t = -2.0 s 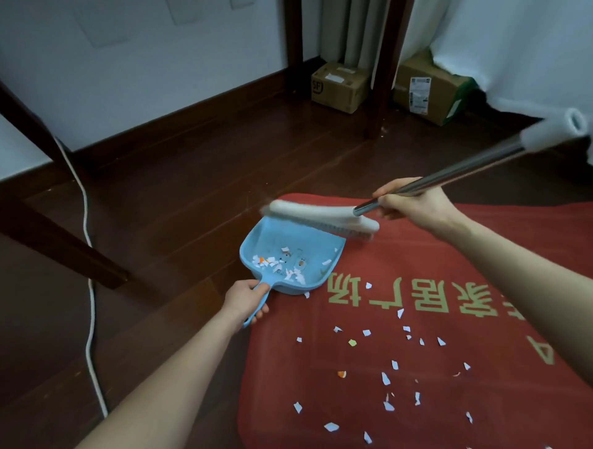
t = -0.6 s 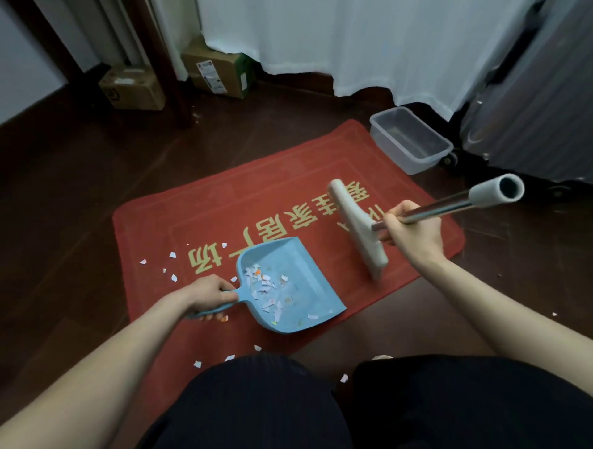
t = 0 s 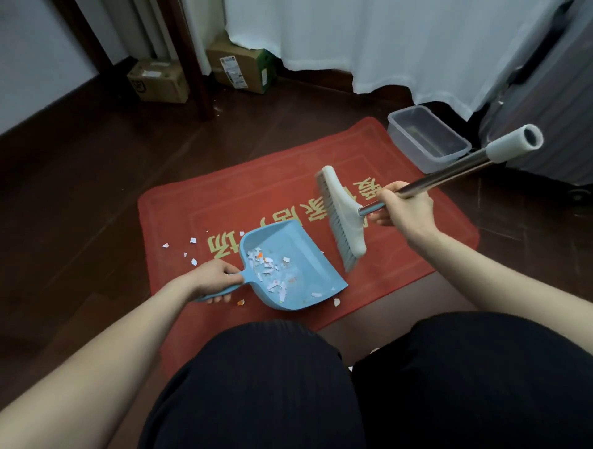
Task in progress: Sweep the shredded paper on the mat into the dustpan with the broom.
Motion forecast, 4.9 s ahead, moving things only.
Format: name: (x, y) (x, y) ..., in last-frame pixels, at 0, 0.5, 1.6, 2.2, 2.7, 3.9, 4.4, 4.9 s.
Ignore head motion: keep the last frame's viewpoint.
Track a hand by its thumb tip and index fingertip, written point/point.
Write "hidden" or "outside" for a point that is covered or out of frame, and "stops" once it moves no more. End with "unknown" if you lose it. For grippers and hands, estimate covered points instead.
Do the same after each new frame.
blue dustpan: (287, 266) (259, 262) (247, 259) (271, 263) (274, 328) (166, 252) (84, 280) (93, 248)
white broom with metal handle: (369, 209) (338, 212) (338, 260) (367, 276) (398, 351) (292, 233) (219, 254) (207, 298)
shredded paper: (271, 271) (245, 268) (232, 270) (255, 273) (254, 322) (162, 270) (85, 297) (100, 261)
left hand: (240, 279)/(241, 289) (213, 281)/(212, 294) (201, 281)/(198, 296) (223, 282)/(217, 294) (214, 313)/(214, 322) (135, 302)/(145, 308) (66, 337)/(79, 338) (86, 300)/(96, 299)
right hand: (384, 197)/(377, 199) (343, 199)/(342, 203) (338, 239)/(345, 245) (379, 267)/(375, 268) (396, 351)/(399, 348) (308, 215)/(304, 219) (235, 243)/(230, 244) (223, 282)/(220, 284)

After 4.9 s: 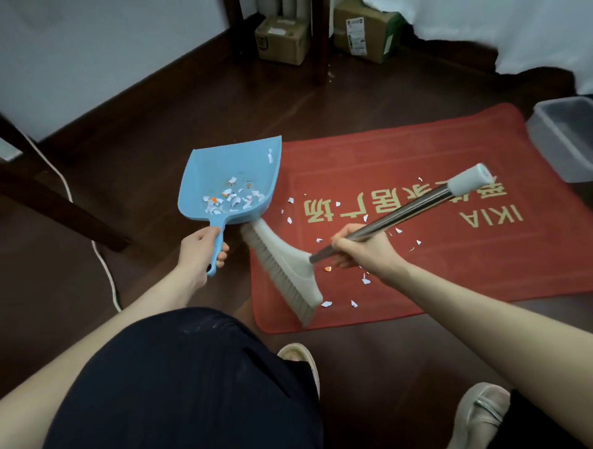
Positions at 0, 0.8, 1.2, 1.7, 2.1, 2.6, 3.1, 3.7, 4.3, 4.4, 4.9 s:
blue dustpan: (230, 185) (248, 188) (244, 192) (262, 190) (284, 194) (280, 184) (287, 186) (285, 200) (212, 176) (209, 178) (214, 181)
white broom with metal handle: (321, 255) (361, 246) (372, 238) (390, 239) (432, 308) (434, 261) (460, 203) (414, 232) (308, 185) (297, 190) (283, 205)
shredded paper: (233, 197) (250, 199) (246, 204) (261, 201) (284, 205) (282, 197) (287, 199) (285, 211) (218, 189) (215, 191) (219, 193)
left hand: (217, 228)/(224, 230) (233, 227)/(239, 228) (231, 231)/(236, 234) (241, 232)/(248, 239) (259, 232)/(266, 241) (257, 222)/(263, 231) (264, 224)/(269, 231) (260, 236)/(266, 248) (209, 221)/(219, 227) (206, 222)/(216, 227) (211, 223)/(221, 230)
right hand: (338, 244)/(336, 245) (378, 232)/(379, 235) (390, 225)/(390, 229) (407, 225)/(408, 228) (448, 287)/(439, 287) (451, 241)/(443, 237) (492, 198)/(483, 193) (428, 219)/(427, 220) (317, 180)/(320, 178) (309, 184)/(310, 183) (298, 195)/(298, 196)

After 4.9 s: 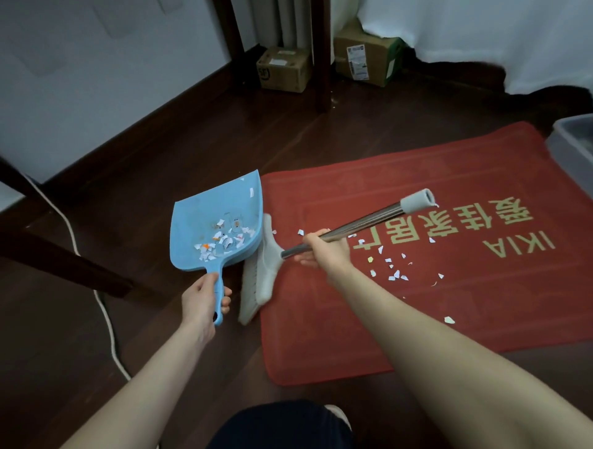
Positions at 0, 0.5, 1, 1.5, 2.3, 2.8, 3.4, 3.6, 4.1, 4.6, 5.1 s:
blue dustpan: (218, 227) (229, 229) (256, 229) (277, 229) (308, 240) (332, 254) (349, 244) (349, 244) (354, 255) (351, 262) (352, 273)
white broom with metal handle: (293, 251) (316, 262) (342, 273) (387, 275) (457, 228) (500, 214) (435, 214) (454, 202) (442, 229) (441, 236) (478, 238)
shredded paper: (223, 240) (235, 243) (260, 244) (279, 244) (308, 255) (324, 264) (339, 253) (342, 256) (346, 266) (341, 271) (341, 281)
left hand: (215, 273)/(226, 279) (224, 277)/(234, 282) (245, 273)/(252, 275) (261, 274)/(267, 275) (285, 279)/(293, 287) (297, 277)/(301, 288) (314, 264)/(317, 274) (313, 265)/(316, 275) (312, 272)/(317, 282) (310, 277)/(314, 289) (311, 291)/(315, 302)
right hand: (309, 239)/(309, 240) (336, 257)/(336, 258) (364, 264)/(361, 266) (412, 266)/(410, 270) (487, 218)/(483, 223) (495, 218)/(499, 219) (440, 219)/(436, 217) (475, 206)/(467, 203) (466, 233)/(461, 231) (453, 240)/(450, 237) (486, 238)/(483, 234)

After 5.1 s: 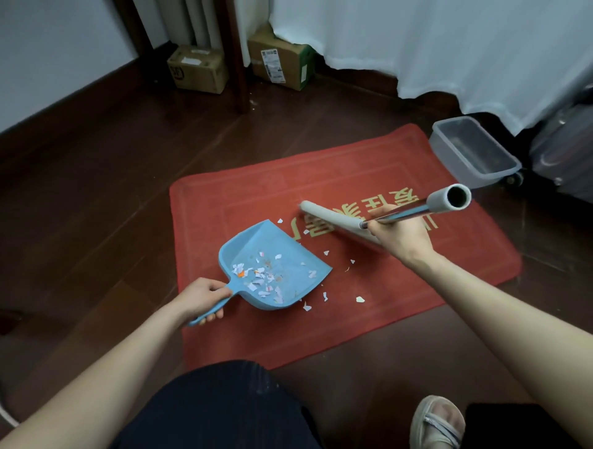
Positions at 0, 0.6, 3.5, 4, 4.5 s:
blue dustpan: (269, 268) (271, 271) (243, 299) (237, 297) (230, 296)
white broom with metal handle: (369, 223) (376, 223) hidden (349, 258) (301, 249)
shredded paper: (258, 277) (262, 280) (235, 309) (231, 308) (227, 308)
left hand: (229, 290)/(234, 301) (230, 292)/(235, 303) (190, 334)/(194, 345) unknown

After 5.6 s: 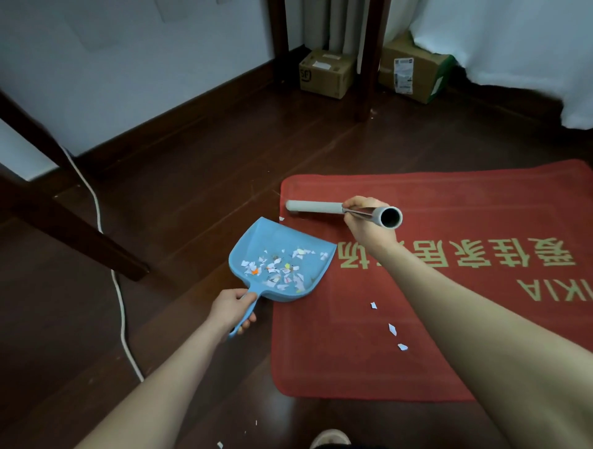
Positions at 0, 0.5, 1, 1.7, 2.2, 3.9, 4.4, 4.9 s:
blue dustpan: (278, 262) (283, 259) (279, 261) (319, 325) (349, 327) hidden hidden (361, 327)
white broom with metal handle: (347, 209) (348, 210) (347, 213) (471, 269) (474, 302) (484, 321) (502, 349) (477, 315)
shredded paper: (279, 269) (284, 267) (280, 267) (307, 333) (344, 338) hidden hidden (359, 338)
left hand: (254, 294)/(258, 304) (258, 288)/(262, 298) (254, 289)/(259, 300) (259, 334)/(269, 339) (291, 338)/(293, 350) unknown
right hand: (350, 214)/(344, 208) (350, 217)/(342, 209) (349, 217)/(343, 212) (473, 264)/(473, 264) (482, 303)/(482, 308) (495, 321)/(479, 315) (503, 341)/(500, 350) (481, 315)/(475, 312)

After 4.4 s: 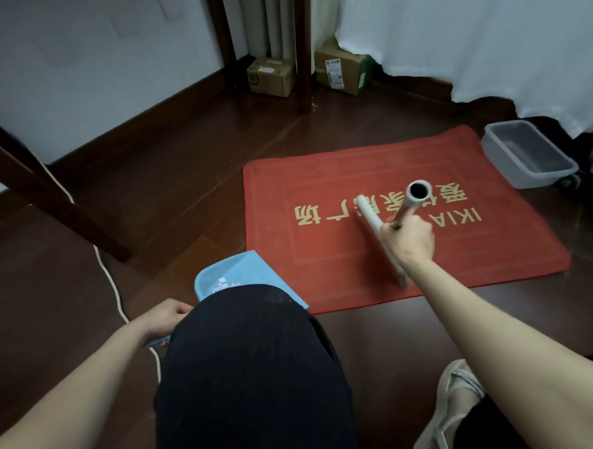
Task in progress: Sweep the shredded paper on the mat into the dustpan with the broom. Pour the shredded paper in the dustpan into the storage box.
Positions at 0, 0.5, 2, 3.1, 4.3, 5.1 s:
blue dustpan: hidden (309, 245) (430, 201) (527, 110) (567, 102) (577, 104)
white broom with metal handle: (392, 231) (370, 207) (518, 167) (583, 166) (575, 163) (575, 164)
shredded paper: hidden (310, 252) (434, 203) (539, 108) (583, 129) (588, 130)
right hand: (391, 224)/(392, 233) (373, 207)/(367, 204) (531, 164)/(525, 162) outside/(592, 159) (587, 150)/(578, 156) (589, 150)/(578, 157)

